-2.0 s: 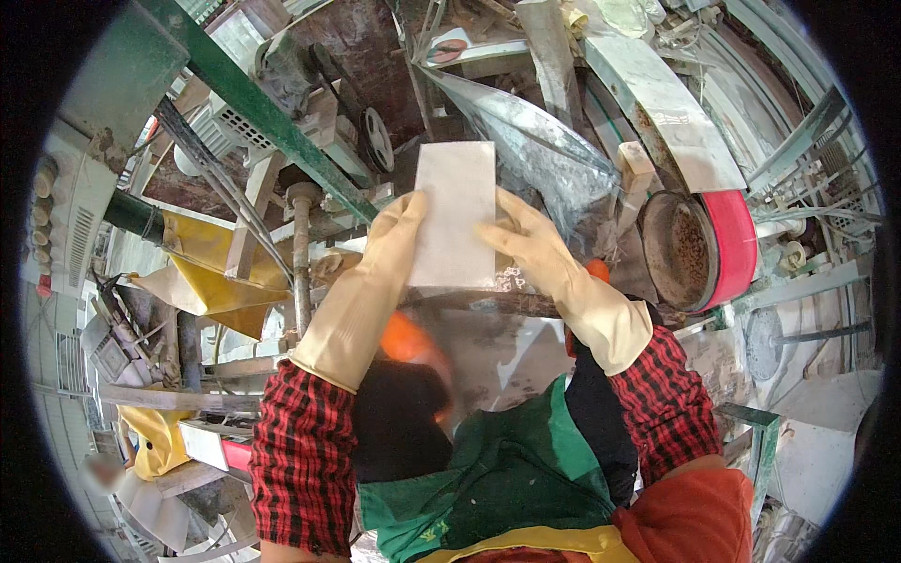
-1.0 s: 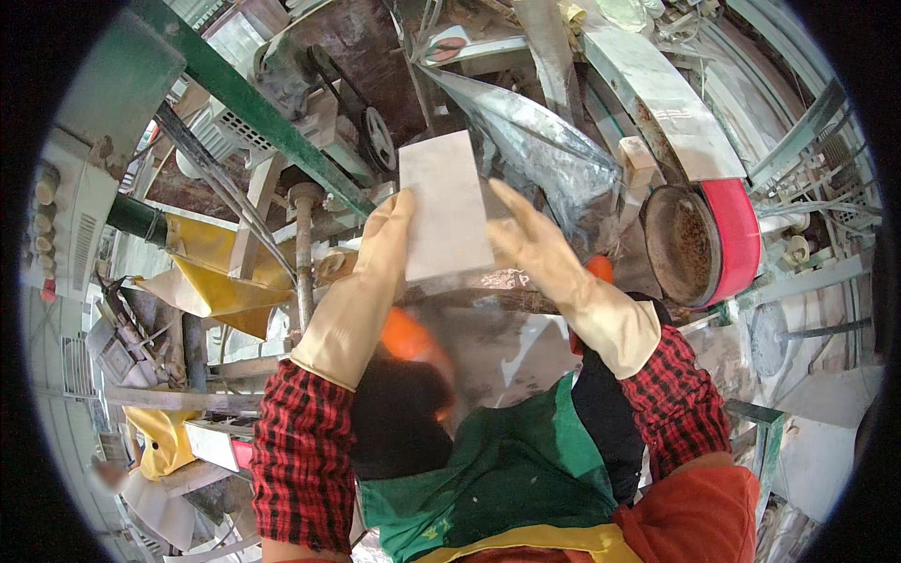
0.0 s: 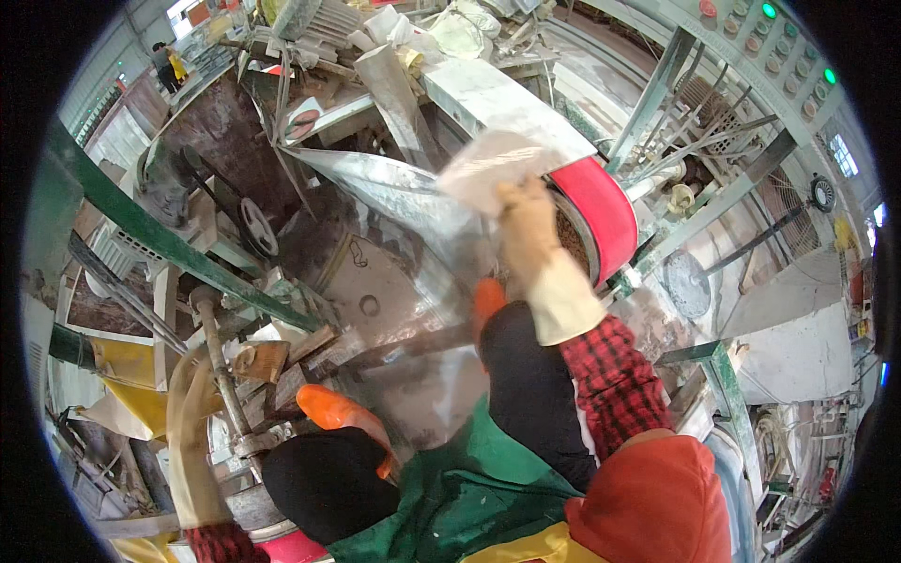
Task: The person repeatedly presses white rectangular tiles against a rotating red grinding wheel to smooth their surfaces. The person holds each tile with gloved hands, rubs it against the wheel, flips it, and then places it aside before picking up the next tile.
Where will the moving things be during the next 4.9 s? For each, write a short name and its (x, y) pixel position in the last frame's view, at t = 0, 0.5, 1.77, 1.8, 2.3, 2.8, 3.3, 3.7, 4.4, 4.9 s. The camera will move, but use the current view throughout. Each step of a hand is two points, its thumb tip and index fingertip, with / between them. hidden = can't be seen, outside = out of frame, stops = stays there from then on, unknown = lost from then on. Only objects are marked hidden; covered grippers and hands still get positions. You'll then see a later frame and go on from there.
white rectangular tile: (496, 169) (588, 167) hidden hidden hidden hidden hidden (548, 152) stops
white rectangular tile: hidden hidden (221, 558) (222, 557) (224, 560) (224, 559) (209, 558) (190, 389) (346, 271) (342, 279)
left hand: (204, 367)/(200, 348) (228, 527)/(209, 523) (219, 534)/(212, 553) (220, 532)/(215, 553) (225, 526)/(219, 552) (234, 532)/(225, 551) (226, 559)/outside (236, 429)/(185, 384) (321, 265)/(331, 264) (317, 268)/(331, 264)
right hand: (503, 187)/(515, 159) (587, 187)/(599, 175) (409, 331)/(395, 317) (411, 330)/(399, 315) (416, 324)/(402, 310) (409, 329)/(392, 314) (408, 332)/(392, 314) (348, 322)/(337, 305) (354, 276)/(351, 241) (369, 248)/(368, 234)

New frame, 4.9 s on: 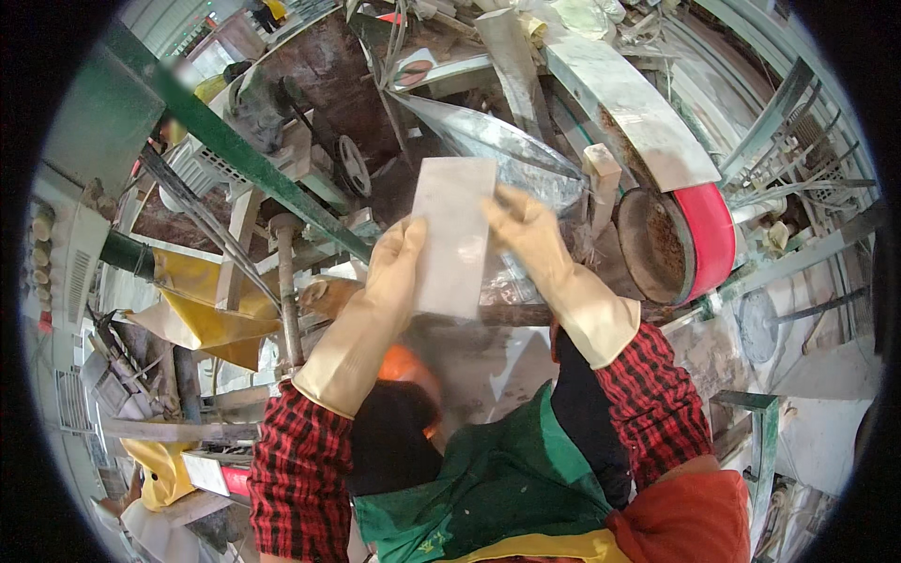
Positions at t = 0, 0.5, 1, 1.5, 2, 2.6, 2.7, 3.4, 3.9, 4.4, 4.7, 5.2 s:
white rectangular tile: (453, 235) (450, 215) (429, 244) (589, 149) (695, 191) (691, 176) stops
left hand: (424, 217)/(438, 216) (422, 214)/(440, 199) (376, 189)/(388, 190) (463, 307)/(458, 267) (454, 294)/(455, 260) (316, 270)/(317, 254) (279, 320)/(280, 306) (275, 393)/(262, 388) (245, 463)/(225, 462) (248, 444)/(226, 455) stops
right hand: (484, 210)/(482, 194) (484, 243)/(464, 218) (476, 261)/(454, 242) (597, 174)/(598, 158) (692, 213)/(696, 208) (524, 218)/(522, 191) (478, 240)/(471, 219) (482, 318)/(478, 308) (490, 304)/(478, 285) (507, 301)/(494, 282) stops

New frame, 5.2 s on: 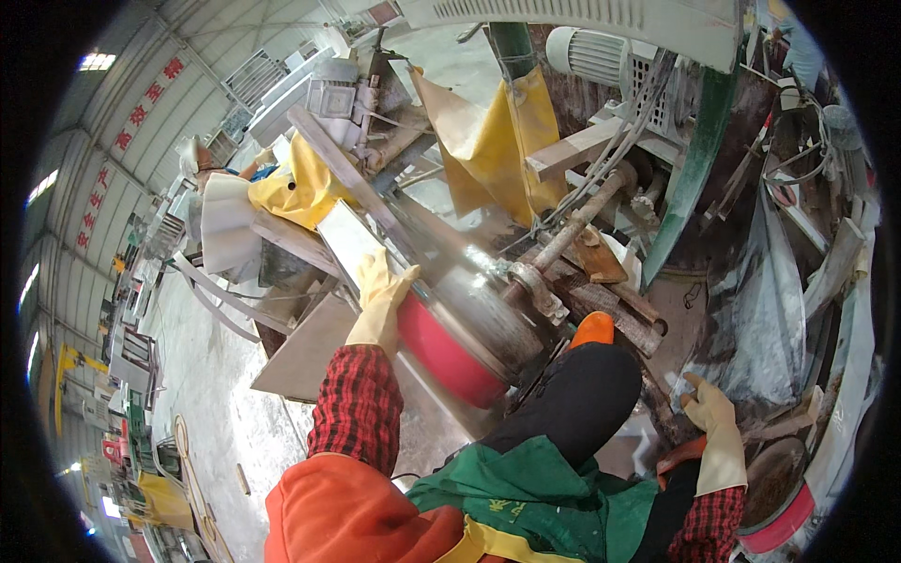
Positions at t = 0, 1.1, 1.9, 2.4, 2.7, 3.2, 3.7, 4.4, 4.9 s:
white tile with grey spots: (373, 265) (740, 308) (740, 347) (743, 311) (751, 329) (729, 339) (814, 375) (807, 483) (820, 468)
left hand: (414, 271)/(383, 250) (701, 349)/(752, 293) (743, 321)/(734, 333) (735, 285)/(731, 299) (744, 303)/(738, 302) (741, 252)/(728, 253) (703, 377)/(713, 347) (703, 365)/(713, 339) (700, 275)/(699, 257)
right hand: (684, 398)/(687, 377) (751, 344)/(740, 319) (784, 343)/(780, 333) (729, 359)/(740, 333) (750, 362)/(753, 330) (743, 383)/(745, 344) (804, 394)/(814, 386) (797, 481)/(794, 486) (766, 375)/(772, 362)

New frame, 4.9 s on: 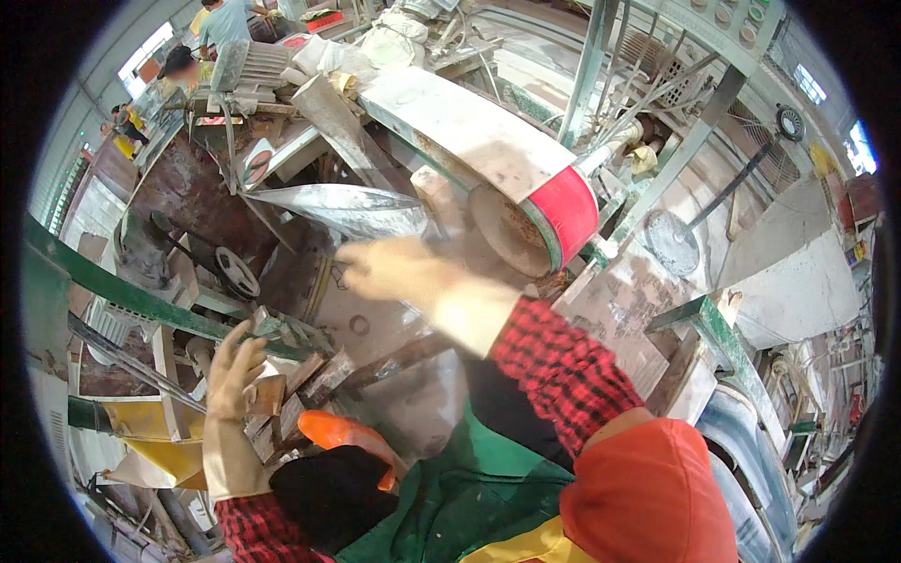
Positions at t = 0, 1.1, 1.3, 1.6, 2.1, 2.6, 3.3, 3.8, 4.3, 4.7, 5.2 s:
white rectangular tile: hidden outside outside outside outside outside outside (229, 353) (303, 299) (314, 317) (275, 313)
left hand: (248, 347)/(244, 330) outside outside outside outside outside outside (263, 393)/(215, 342) (284, 306)/(275, 295) (285, 310)/(292, 305) (256, 312)/(266, 311)
right hand: (356, 272)/(353, 255) (372, 369)/(359, 356) (376, 368)/(363, 355) (373, 371)/(364, 355) (375, 369)/(369, 355) (372, 371)/(369, 359) (368, 371)/(358, 359) (304, 328)/(293, 315) (316, 309)/(313, 258) (320, 256)/(317, 235) (311, 347)/(307, 296)

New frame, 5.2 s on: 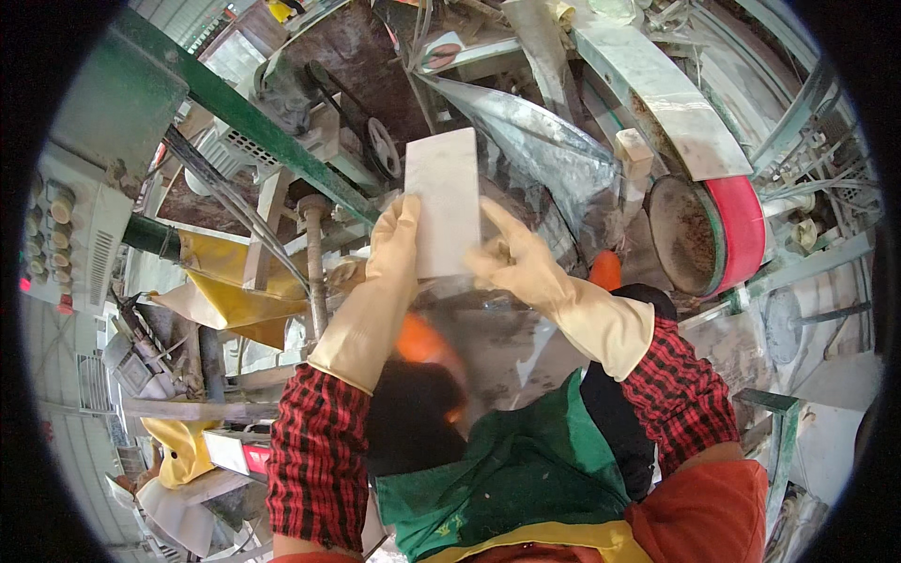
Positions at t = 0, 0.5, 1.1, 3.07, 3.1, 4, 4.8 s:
white rectangular tile: (443, 203) (479, 207) (506, 185) (718, 176) (718, 176) hidden hidden
white rectangular tile: hidden hidden hidden (233, 453) (234, 455) (252, 455) (252, 455)
left hand: (418, 193)/(427, 196) (444, 194)/(446, 188) (465, 216)/(465, 207) (253, 428)/(233, 431) (257, 433)/(238, 437) (264, 433)/(252, 448) (267, 428)/(248, 442)
right hand: (470, 255)/(481, 201) (507, 231)/(491, 196) (520, 205)/(518, 174) (513, 294)/(505, 282) (519, 295)/(515, 283) (537, 280)/(523, 264) (537, 280)/(521, 262)

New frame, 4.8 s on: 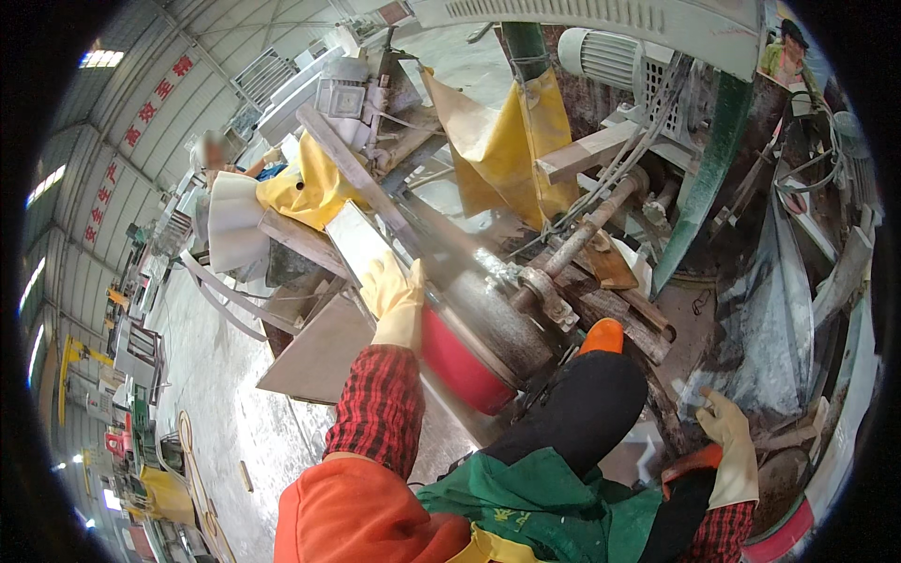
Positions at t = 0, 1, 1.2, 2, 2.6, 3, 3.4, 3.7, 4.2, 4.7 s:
white rectangular tile: (379, 266) (391, 275) (391, 276) (395, 286) (398, 292) (399, 291) (380, 271) (619, 253) (772, 359) (753, 348)
left hand: (420, 265)/(388, 253) (425, 272)/(394, 259) (426, 274)/(394, 260) (432, 280)/(401, 266) (435, 286)/(405, 271) (439, 296)/(410, 271) (397, 281)/(382, 247) (602, 276)/(605, 211) (757, 383)/(783, 328) (759, 332)/(749, 336)
right hand: (702, 413)/(705, 390) (701, 413)/(705, 390) (701, 413)/(704, 387) (701, 412)/(704, 386) (701, 408)/(705, 385) (700, 405)/(708, 382) (701, 412)/(708, 388) (716, 379)/(712, 357) (762, 366)/(767, 344) (788, 354)/(794, 341)

